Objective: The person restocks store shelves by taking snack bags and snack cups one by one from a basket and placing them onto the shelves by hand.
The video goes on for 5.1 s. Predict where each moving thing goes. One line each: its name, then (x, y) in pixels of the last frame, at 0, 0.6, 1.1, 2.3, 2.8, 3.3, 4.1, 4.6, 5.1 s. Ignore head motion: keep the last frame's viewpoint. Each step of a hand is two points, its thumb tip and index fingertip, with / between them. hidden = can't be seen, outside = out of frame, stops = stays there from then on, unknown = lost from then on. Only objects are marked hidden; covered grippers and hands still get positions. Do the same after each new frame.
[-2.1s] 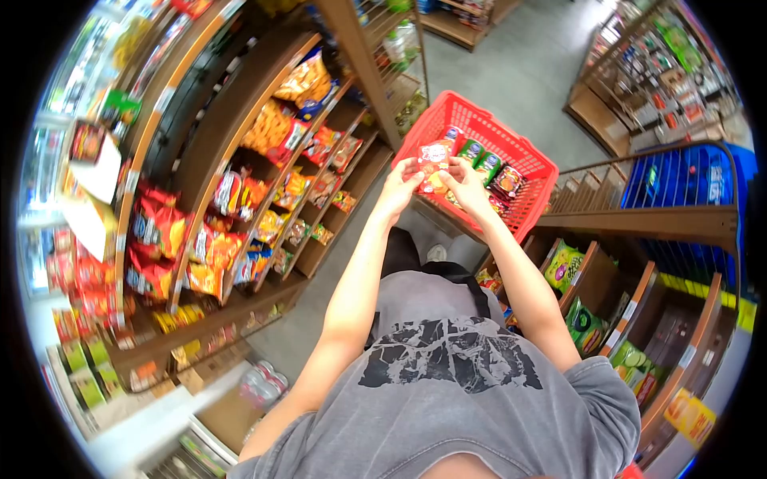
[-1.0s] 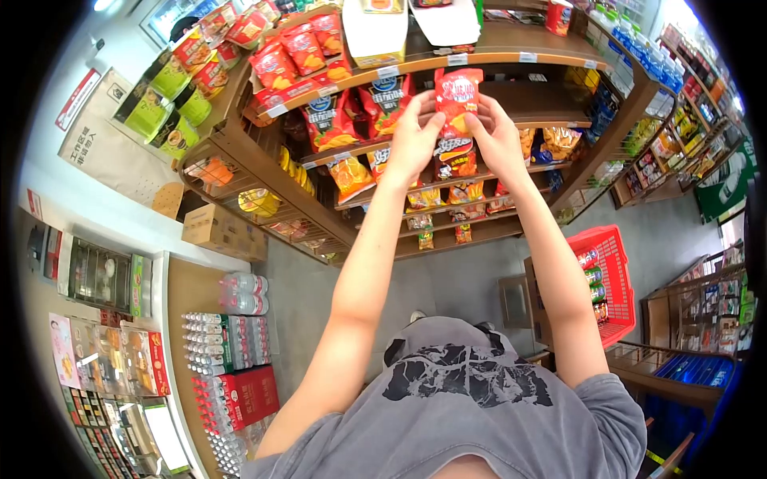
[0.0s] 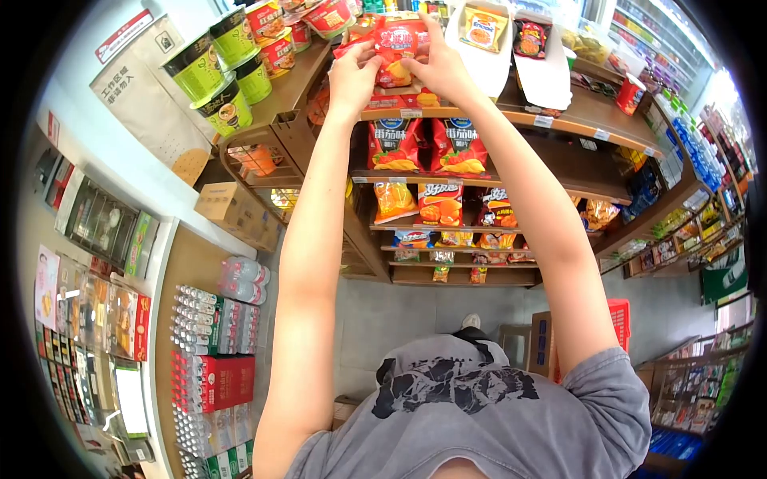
small red snack bag: (397, 51) (387, 66) stops
yellow Enaak snack packet: (577, 365) (577, 365) (577, 365) (577, 365) (577, 365) (577, 365) (579, 368) (604, 360) (617, 317)
left hand: (378, 56)/(372, 41) (371, 71)/(368, 64) (400, 86)/(392, 79) (608, 324)/(607, 322) (608, 352)/(605, 351) (604, 355)/(602, 355) (582, 362)/(580, 358) (609, 350)/(606, 351) (615, 310)/(616, 303)
right hand: (404, 60)/(419, 20) (397, 71)/(399, 43) (426, 79)/(441, 49) (633, 354)/(632, 348) (614, 388)/(615, 384) (595, 384)/(593, 383) (581, 377)/(579, 378) (603, 367)/(604, 368) (621, 326)/(625, 323)

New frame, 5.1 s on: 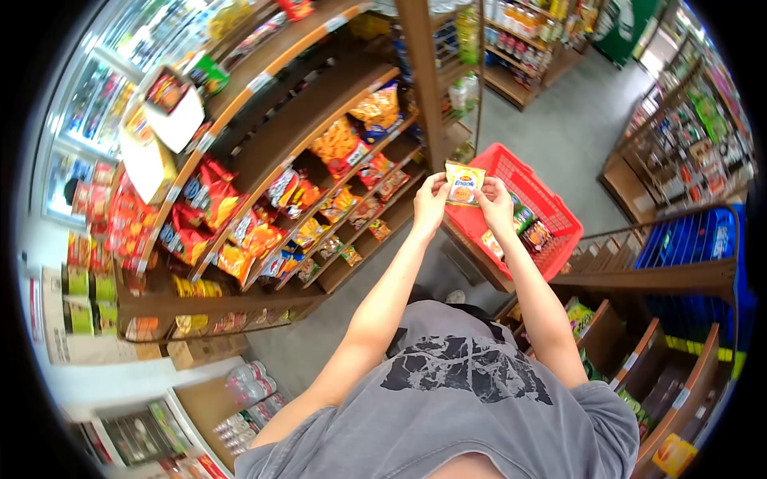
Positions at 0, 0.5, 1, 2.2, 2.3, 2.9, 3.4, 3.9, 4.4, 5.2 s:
yellow Enaak snack packet: (464, 184) (315, 136) (138, 154) (142, 137) (139, 141) stops
left hand: (447, 185)/(445, 175) (289, 153)/(285, 137) (118, 185)/(115, 171) (138, 157)/(133, 139) (135, 163)/(131, 147) (124, 177)/(119, 163) (211, 162)/(211, 143) (426, 158)/(435, 150) (502, 198)/(507, 196) (498, 223)/(497, 223)
right hand: (476, 190)/(482, 182) (333, 145)/(337, 124) (139, 167)/(142, 138) (132, 153)/(136, 139) (126, 161)/(130, 147) (143, 162)/(145, 140) (282, 133)/(283, 114) (521, 157)/(511, 148) (561, 217)/(554, 210) (521, 239)/(516, 239)

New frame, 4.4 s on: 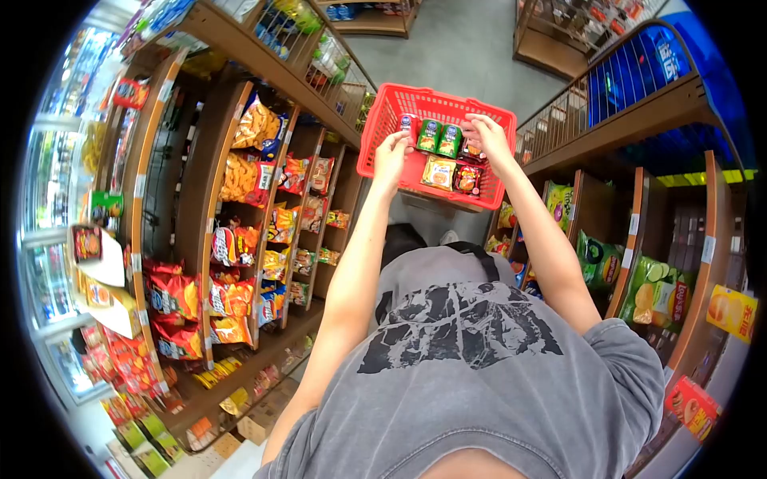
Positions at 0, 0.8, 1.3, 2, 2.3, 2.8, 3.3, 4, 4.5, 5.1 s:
yellow Enaak snack packet: (439, 172) (439, 172) (437, 171) (442, 155) (418, 159) (355, 171) (200, 237) (100, 312) (97, 308) (101, 305)
left hand: (404, 138)/(409, 132) (426, 157)/(427, 157) (431, 165)/(432, 167) (430, 149)/(427, 147) (405, 161)/(404, 157) (335, 185)/(328, 179) (185, 264)/(179, 258) (100, 344)/(96, 338) (96, 334)/(92, 331) (107, 319)/(100, 312)
right hand: (476, 120)/(466, 117) (457, 158)/(454, 160) (448, 169)/(446, 173) (447, 158)/(453, 152) (428, 163)/(433, 152) (364, 172)/(367, 162) (211, 249)/(206, 230) (102, 320)/(93, 307) (95, 311)/(91, 303) (102, 331)/(100, 326)

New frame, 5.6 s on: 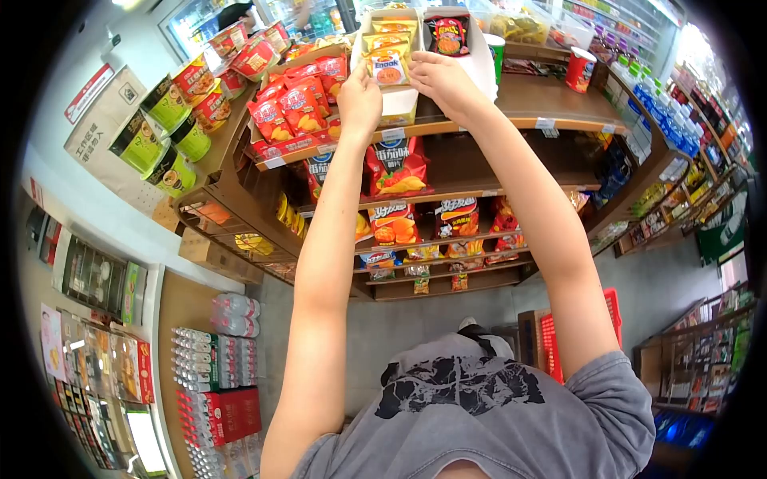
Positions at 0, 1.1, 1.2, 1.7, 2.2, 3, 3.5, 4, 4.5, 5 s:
yellow Enaak snack packet: (566, 361) (566, 361) (566, 361) (566, 361) (566, 361) (563, 359) (581, 359) (598, 351) (590, 309) (543, 223)
left hand: (372, 82)/(369, 63) (581, 289)/(584, 280) (597, 299)/(600, 292) (602, 336)/(603, 333) (591, 341)/(590, 342) (567, 351)/(562, 351) (585, 349)/(583, 350) (594, 347)/(598, 339) (583, 312)/(587, 298) (528, 232)/(529, 211)
right hand: (411, 67)/(409, 57) (629, 317)/(626, 305) (639, 330)/(635, 319) (628, 368)/(624, 360) (602, 373)/(597, 367) (576, 363)/(569, 361) (593, 369)/(588, 365) (610, 363)/(609, 355) (609, 321)/(607, 311) (574, 239)/(571, 225)

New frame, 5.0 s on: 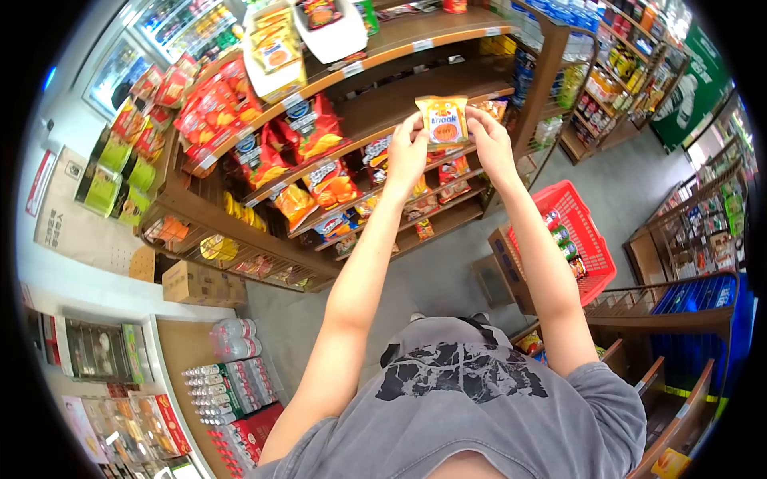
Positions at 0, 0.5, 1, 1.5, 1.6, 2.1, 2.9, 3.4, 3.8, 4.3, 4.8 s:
yellow Enaak snack packet: (443, 122) (318, 60) (264, 48) (274, 57) (274, 59) (273, 74) stops
left hand: (426, 131)/(422, 114) (288, 74)/(282, 57) (225, 52)/(236, 48) (234, 45)/(247, 48) (233, 48)/(247, 53) (226, 53)/(243, 55) (326, 101)/(355, 95) (479, 127)/(504, 137) (555, 178)/(566, 197) (561, 215)/(561, 223) (546, 239)/(538, 246)
right hand: (472, 120)/(467, 112) (336, 52)/(338, 39) (276, 34)/(279, 26) (268, 43)/(277, 31) (266, 45)/(275, 39) (275, 43)/(281, 41) (412, 96)/(399, 91) (558, 155)/(546, 146) (610, 211)/(599, 203) (590, 255)/(582, 251) (566, 262)/(556, 264)

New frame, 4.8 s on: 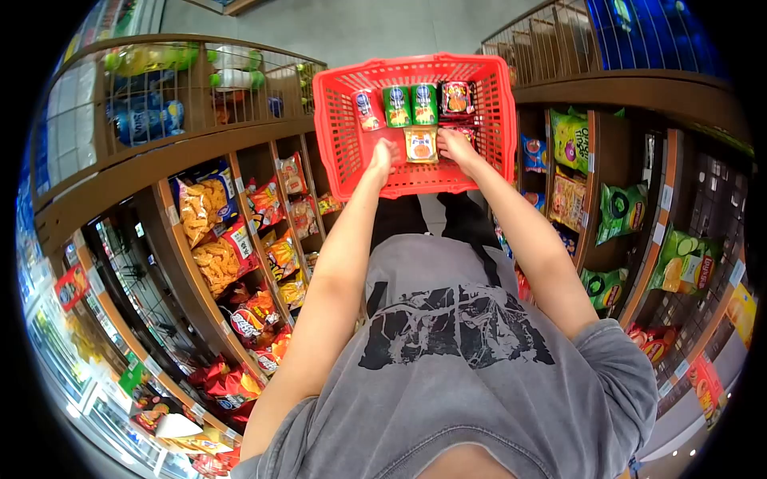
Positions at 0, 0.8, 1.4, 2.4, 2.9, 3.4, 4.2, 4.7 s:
yellow Enaak snack packet: (421, 145) (419, 146) (417, 147) (276, 326) (229, 446) outside (220, 463) (224, 464)
left hand: (391, 142)/(396, 142) (401, 135)/(409, 140) (388, 150)/(400, 144) (271, 358)/(258, 329) (242, 461)/(220, 444) outside outside/(216, 462) (227, 478)/(219, 461)
right hand: (438, 129)/(433, 133) (429, 136)/(423, 145) (438, 144)/(434, 133) (286, 316)/(269, 302) (233, 442)/(213, 433) outside (212, 465)/(208, 455) (221, 467)/(208, 455)

